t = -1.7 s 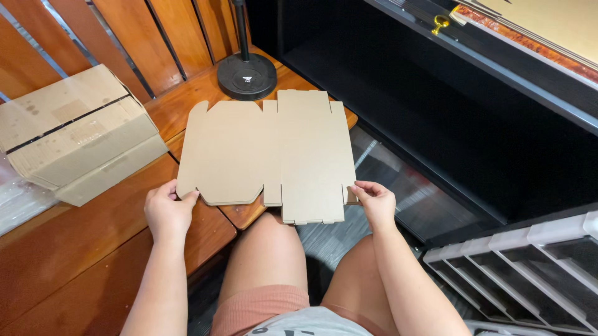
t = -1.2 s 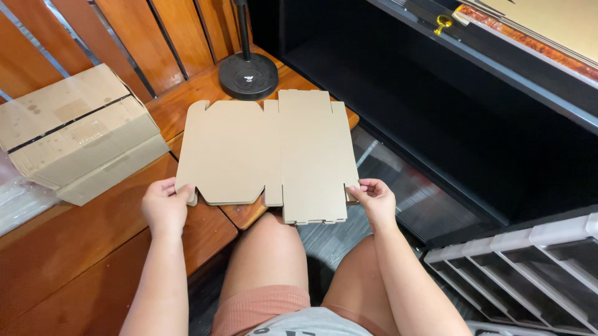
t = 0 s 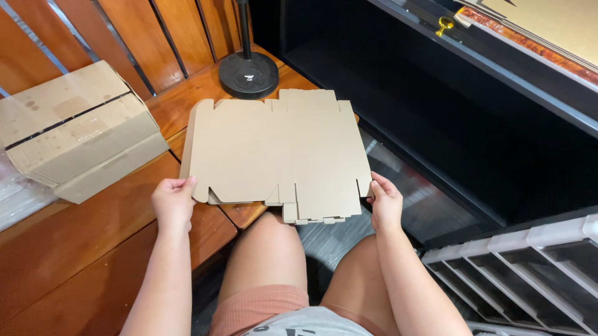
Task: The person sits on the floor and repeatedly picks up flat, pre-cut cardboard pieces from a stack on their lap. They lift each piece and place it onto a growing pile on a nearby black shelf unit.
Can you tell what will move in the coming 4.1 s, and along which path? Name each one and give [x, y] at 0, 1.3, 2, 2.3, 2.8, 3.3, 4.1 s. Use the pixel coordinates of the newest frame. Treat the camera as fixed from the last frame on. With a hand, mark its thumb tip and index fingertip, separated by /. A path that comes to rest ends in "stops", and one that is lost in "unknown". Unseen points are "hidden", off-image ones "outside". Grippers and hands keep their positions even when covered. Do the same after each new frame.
flat die-cut cardboard box blank: [282, 152] [290, 153] [283, 149] [265, 146] [258, 153] [266, 151] [290, 131]
left hand: [192, 177]/[184, 182] [212, 185]/[196, 168] [207, 181]/[198, 169] [204, 179]/[198, 172] [207, 182]/[197, 170] [214, 181]/[205, 172] [262, 134]/[250, 134]
right hand: [373, 183]/[373, 173] [382, 175]/[381, 170] [357, 136]/[332, 126] [293, 156]/[290, 144] [293, 170]/[299, 157] [304, 173]/[305, 156] [390, 163]/[353, 158]

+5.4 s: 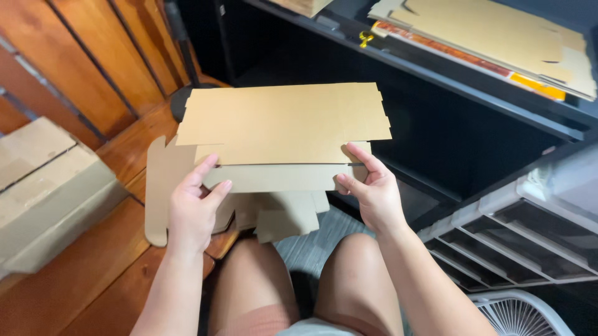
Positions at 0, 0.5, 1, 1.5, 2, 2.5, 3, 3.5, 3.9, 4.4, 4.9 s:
flat die-cut cardboard box blank: [284, 133] [370, 55] outside [507, 4] [486, 24] [490, 23] [489, 23] [459, 35] stops
left hand: [225, 189]/[208, 162] [280, 118]/[274, 78] [403, 8]/outside [426, 4]/outside [411, 26]/[406, 2] [415, 32]/[407, 10] [409, 21]/[394, 3] [365, 86]/[358, 67] [231, 191]/[222, 180] [164, 236]/[143, 226] [172, 238]/[141, 232]
right hand: [337, 176]/[352, 142] [448, 139]/[461, 99] [577, 55]/[590, 24] [563, 52]/[574, 30] [541, 63]/[570, 39] [550, 72]/[573, 46] [555, 67]/[586, 48] [451, 95]/[461, 80] [341, 169]/[344, 162] [319, 193]/[325, 189] [322, 194]/[326, 189]

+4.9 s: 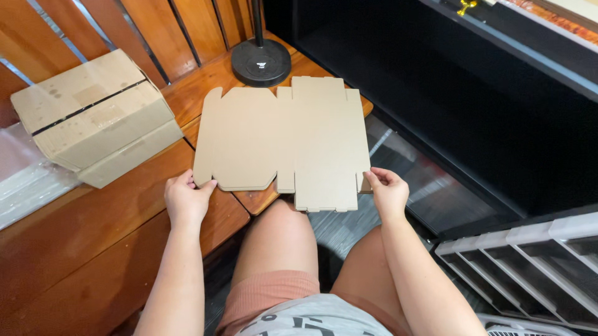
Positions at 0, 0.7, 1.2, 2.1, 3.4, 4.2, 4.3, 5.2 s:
flat die-cut cardboard box blank: [283, 142] [283, 142] [283, 141] [282, 142] [340, 138] [350, 141] [354, 140] [342, 109]
left hand: [215, 185]/[189, 173] [212, 184]/[189, 171] [202, 173]/[190, 168] [194, 161]/[190, 163] [300, 161]/[295, 157] [323, 147]/[313, 138] [329, 149]/[319, 139] [311, 122]/[297, 115]
right hand: [367, 174]/[372, 169] [360, 173]/[371, 168] [364, 176]/[374, 165] [372, 175]/[376, 164] [368, 173]/[374, 165] [385, 171]/[390, 163] [393, 174]/[395, 165] [378, 164]/[395, 158]

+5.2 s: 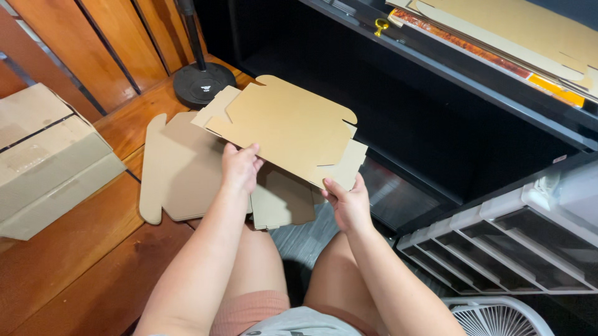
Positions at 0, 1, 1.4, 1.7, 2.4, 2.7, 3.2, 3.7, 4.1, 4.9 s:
flat die-cut cardboard box blank: [284, 129] [312, 121] [447, 27] outside [489, 11] [485, 18] [480, 26] [468, 18] stops
left hand: [258, 143]/[244, 137] [215, 139]/[209, 133] [341, 43]/[333, 42] outside outside [417, 1]/[409, 3] [411, 6]/outside [383, 23]/outside [257, 134]/[245, 123] [154, 215]/[131, 204]
right hand: [324, 177]/[339, 169] [412, 187]/[430, 153] outside outside outside outside outside [552, 75]/[579, 61] [371, 142]/[374, 141] [324, 189]/[329, 185]

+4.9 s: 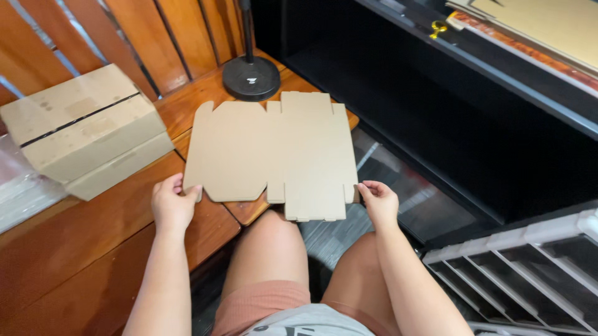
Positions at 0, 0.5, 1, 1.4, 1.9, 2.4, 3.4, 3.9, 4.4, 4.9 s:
flat die-cut cardboard box blank: [274, 154] [274, 153] [274, 153] [274, 153] [273, 152] [279, 152] [301, 150] [304, 147] [293, 148] [274, 148]
left hand: [199, 189]/[179, 177] [205, 189]/[182, 177] [204, 189]/[183, 178] [201, 189]/[181, 177] [197, 178]/[182, 174] [201, 174]/[190, 176] [225, 176]/[213, 163] stops
right hand: [359, 186]/[364, 182] [353, 188]/[360, 184] [351, 190]/[361, 183] [351, 190]/[360, 184] [354, 189]/[364, 181] [356, 186]/[368, 173] [385, 182]/[389, 177] [419, 160]/[394, 152] [319, 148]/[315, 141] [302, 163]/[313, 155]

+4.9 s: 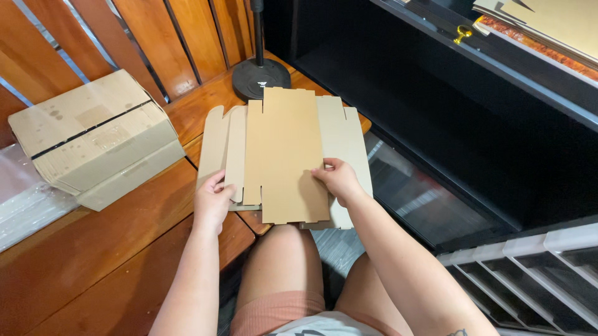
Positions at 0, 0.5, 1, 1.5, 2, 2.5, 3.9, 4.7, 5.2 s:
flat die-cut cardboard box blank: [283, 155] [292, 155] [307, 151] [288, 115] [299, 124] [349, 106] outside outside outside
left hand: [235, 187]/[223, 171] [245, 165]/[237, 161] [271, 144]/[261, 139] [278, 137]/[260, 144] [265, 140]/[238, 137] [270, 160]/[256, 133] outside [521, 13]/outside [525, 20]/[516, 5]
right hand: [312, 171]/[322, 161] [326, 171]/[325, 158] [382, 155]/[354, 157] [370, 162]/[381, 158] [346, 165]/[362, 142] [408, 166]/[431, 134] outside outside outside

